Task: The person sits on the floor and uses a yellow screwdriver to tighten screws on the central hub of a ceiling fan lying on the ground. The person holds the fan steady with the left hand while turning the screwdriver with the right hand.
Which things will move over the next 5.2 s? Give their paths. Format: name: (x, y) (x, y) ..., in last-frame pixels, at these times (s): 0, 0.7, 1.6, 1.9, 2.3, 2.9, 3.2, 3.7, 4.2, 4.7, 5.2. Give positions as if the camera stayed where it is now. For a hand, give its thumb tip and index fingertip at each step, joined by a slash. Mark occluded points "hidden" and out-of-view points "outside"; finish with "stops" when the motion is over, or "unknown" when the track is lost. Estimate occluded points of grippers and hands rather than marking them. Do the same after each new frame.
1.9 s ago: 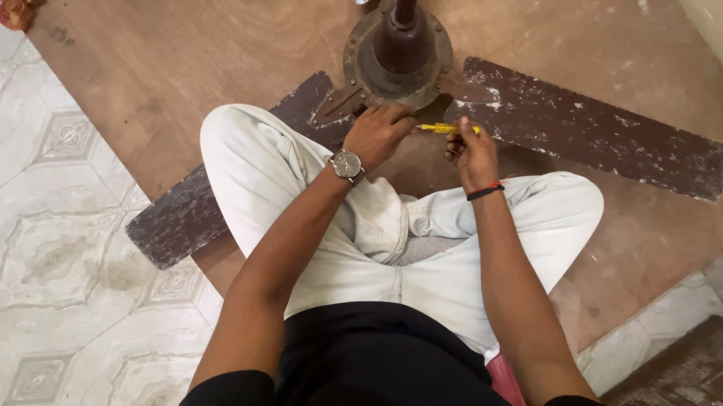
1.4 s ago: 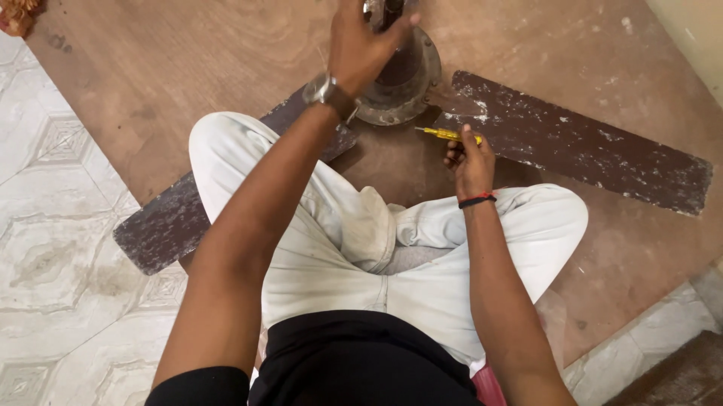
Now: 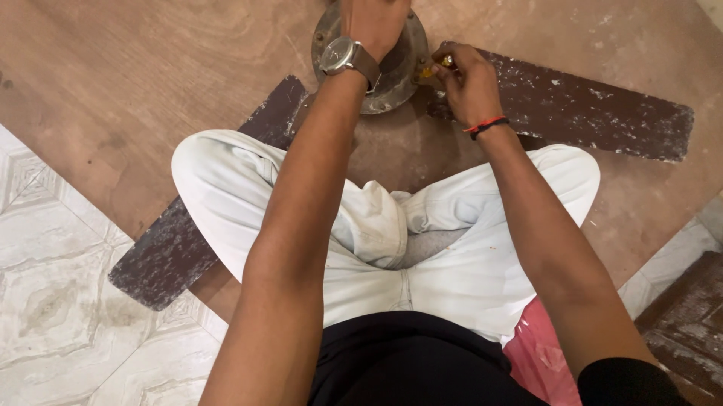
yellow screwdriver: (433, 70) (430, 68) (423, 67) (422, 65) (427, 58) stops
left hand: outside outside/(397, 8) outside outside outside outside outside outside outside outside outside
right hand: (437, 66)/(439, 55) (437, 65)/(432, 37) (427, 63)/(425, 37) (427, 57)/(434, 34) (431, 52)/(432, 41) (433, 45)/(433, 36) (432, 47)/(441, 46) (437, 46)/(436, 41) (435, 46)/(433, 41) (442, 46)/(438, 39) (436, 49)/(429, 41)

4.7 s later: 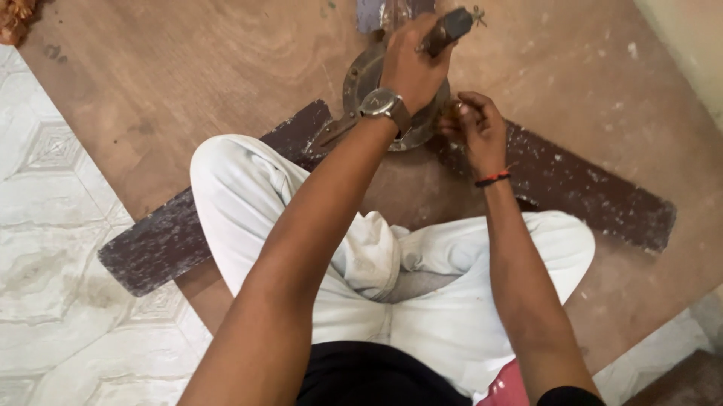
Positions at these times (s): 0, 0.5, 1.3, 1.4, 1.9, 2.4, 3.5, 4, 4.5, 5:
left hand: (450, 38)/(444, 19) (446, 38)/(447, 36) (445, 42)/(446, 39) stops
right hand: (464, 106)/(462, 98) (459, 108)/(453, 98) (467, 112)/(467, 99) (464, 112)/(464, 104) (456, 118)/(461, 108) (460, 115)/(454, 106) (455, 119)/(454, 113) (461, 117)/(463, 110) stops

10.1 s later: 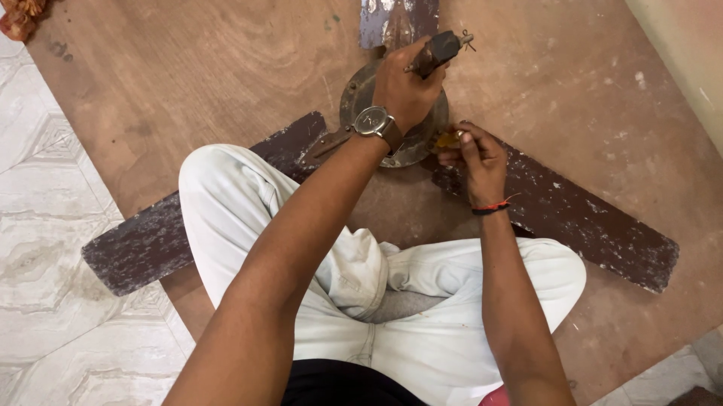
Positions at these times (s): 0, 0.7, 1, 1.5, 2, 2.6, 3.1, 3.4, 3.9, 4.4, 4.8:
yellow screwdriver: (446, 141) (450, 138) (449, 138) (444, 143) (449, 140) (461, 150) (465, 133) (460, 134) (459, 133) (453, 129) (451, 131)
left hand: (441, 65)/(441, 56) (440, 64)/(441, 59) (442, 64)/(444, 52) (442, 64)/(443, 54) (441, 65)/(441, 53) (442, 66)/(441, 52) (441, 62)/(439, 51) (442, 67)/(433, 40) (444, 68)/(435, 42) (443, 71)/(438, 46) (444, 68)/(434, 41)
right hand: (467, 135)/(457, 127) (465, 135)/(465, 125) (467, 135)/(458, 124) (459, 139)/(454, 125) (462, 140)/(461, 128) (490, 135)/(489, 131) (481, 133)/(491, 129) (471, 131)/(483, 131) (471, 132)/(483, 129) (464, 126)/(468, 117) (462, 129)/(463, 112)

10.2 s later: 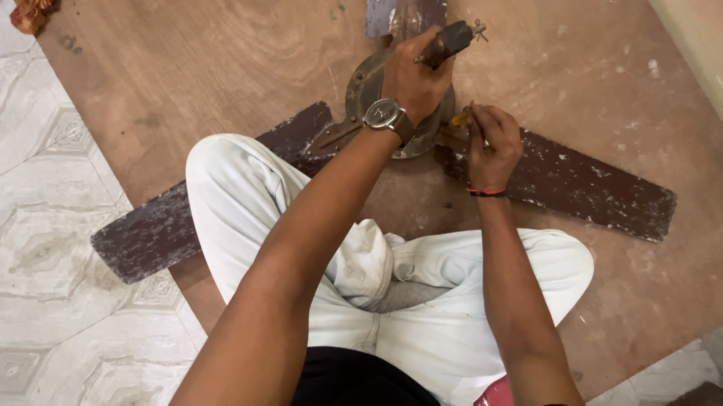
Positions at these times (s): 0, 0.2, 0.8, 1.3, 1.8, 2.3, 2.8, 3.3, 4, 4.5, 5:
right hand: (474, 121)/(477, 102) (480, 118)/(486, 98) (475, 122)/(474, 104) (473, 120)/(481, 110) (463, 124)/(484, 117) (475, 122)/(485, 113) (470, 124)/(483, 110) (472, 124)/(480, 112) (473, 122)/(476, 107) (476, 120)/(483, 103) (471, 122)/(478, 106)

